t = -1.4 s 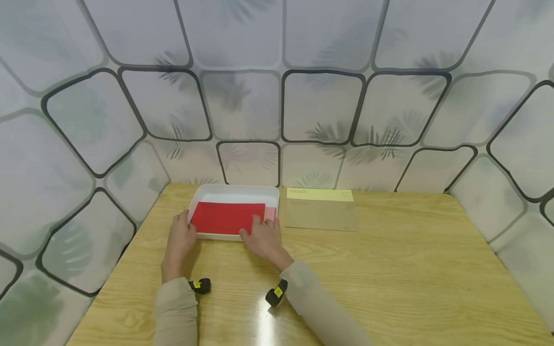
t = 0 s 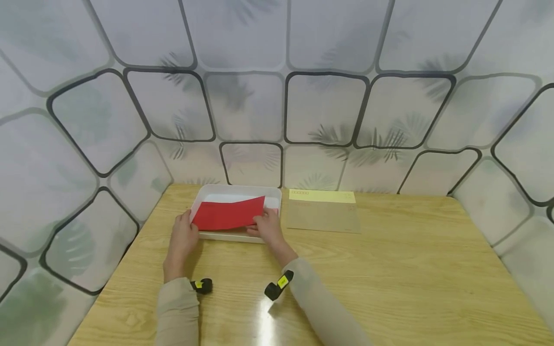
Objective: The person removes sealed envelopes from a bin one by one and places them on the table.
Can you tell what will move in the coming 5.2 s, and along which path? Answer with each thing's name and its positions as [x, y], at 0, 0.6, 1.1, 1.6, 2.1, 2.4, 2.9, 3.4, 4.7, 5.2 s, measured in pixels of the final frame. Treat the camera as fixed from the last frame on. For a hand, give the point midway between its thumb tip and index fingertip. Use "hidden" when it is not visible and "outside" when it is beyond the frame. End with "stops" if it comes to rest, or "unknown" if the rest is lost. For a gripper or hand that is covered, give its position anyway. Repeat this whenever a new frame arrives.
red envelope: [229, 215] [229, 216] [229, 215] [232, 213] [237, 212] [248, 213] [267, 213] [278, 214] [302, 214] [317, 212]
right hand: [257, 211] [254, 211] [254, 211] [257, 210] [265, 210] [276, 211] [297, 212] [308, 213] [334, 214] [350, 215]

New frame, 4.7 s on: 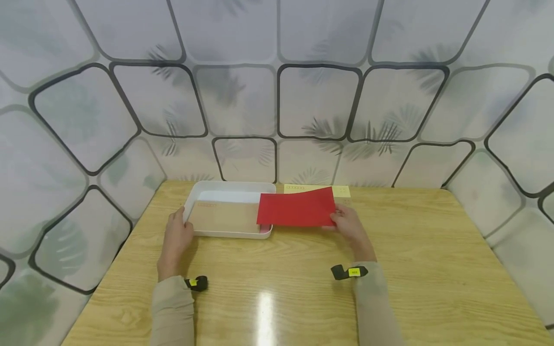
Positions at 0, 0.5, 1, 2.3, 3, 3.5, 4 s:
red envelope: [297, 210] [312, 208] [318, 212] [320, 222] stops
right hand: [329, 209] [344, 210] [350, 213] [354, 219] [358, 217] [365, 219] [370, 218]

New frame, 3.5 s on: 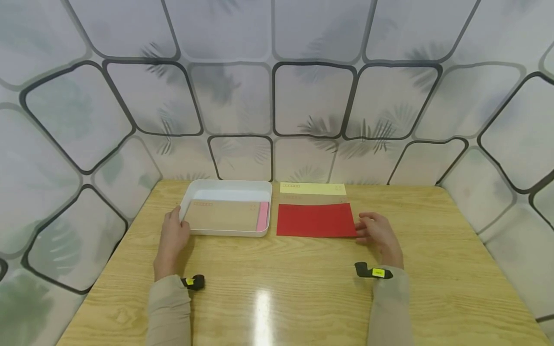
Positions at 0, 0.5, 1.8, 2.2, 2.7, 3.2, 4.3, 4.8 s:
right hand: [360, 217] [366, 216] [349, 214] [337, 214] [320, 212] [301, 208] [257, 214] [253, 224]

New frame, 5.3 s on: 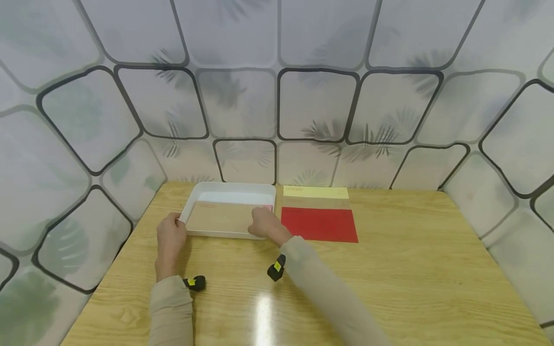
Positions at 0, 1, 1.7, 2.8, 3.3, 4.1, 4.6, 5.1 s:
right hand: [255, 226] [252, 231] [249, 223] [255, 212] [255, 214] [251, 209] [245, 207] [248, 204]

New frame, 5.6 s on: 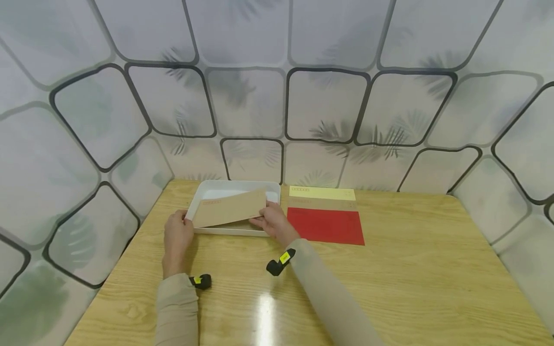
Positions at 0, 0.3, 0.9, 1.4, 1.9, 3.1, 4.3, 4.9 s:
brown paper envelope: [230, 210] [230, 209] [231, 209] [237, 208] [243, 204] [282, 202] [317, 215] [323, 235]
right hand: [257, 205] [257, 206] [259, 207] [267, 206] [273, 205] [315, 210] [353, 234] [356, 244]

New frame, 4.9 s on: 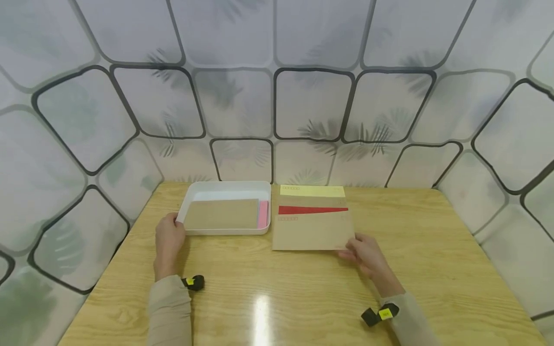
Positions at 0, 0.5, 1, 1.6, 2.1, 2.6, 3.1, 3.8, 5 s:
right hand: [346, 239] [345, 239] [347, 239] [352, 239] [368, 233] [366, 234] [357, 235] [347, 235] [286, 209]

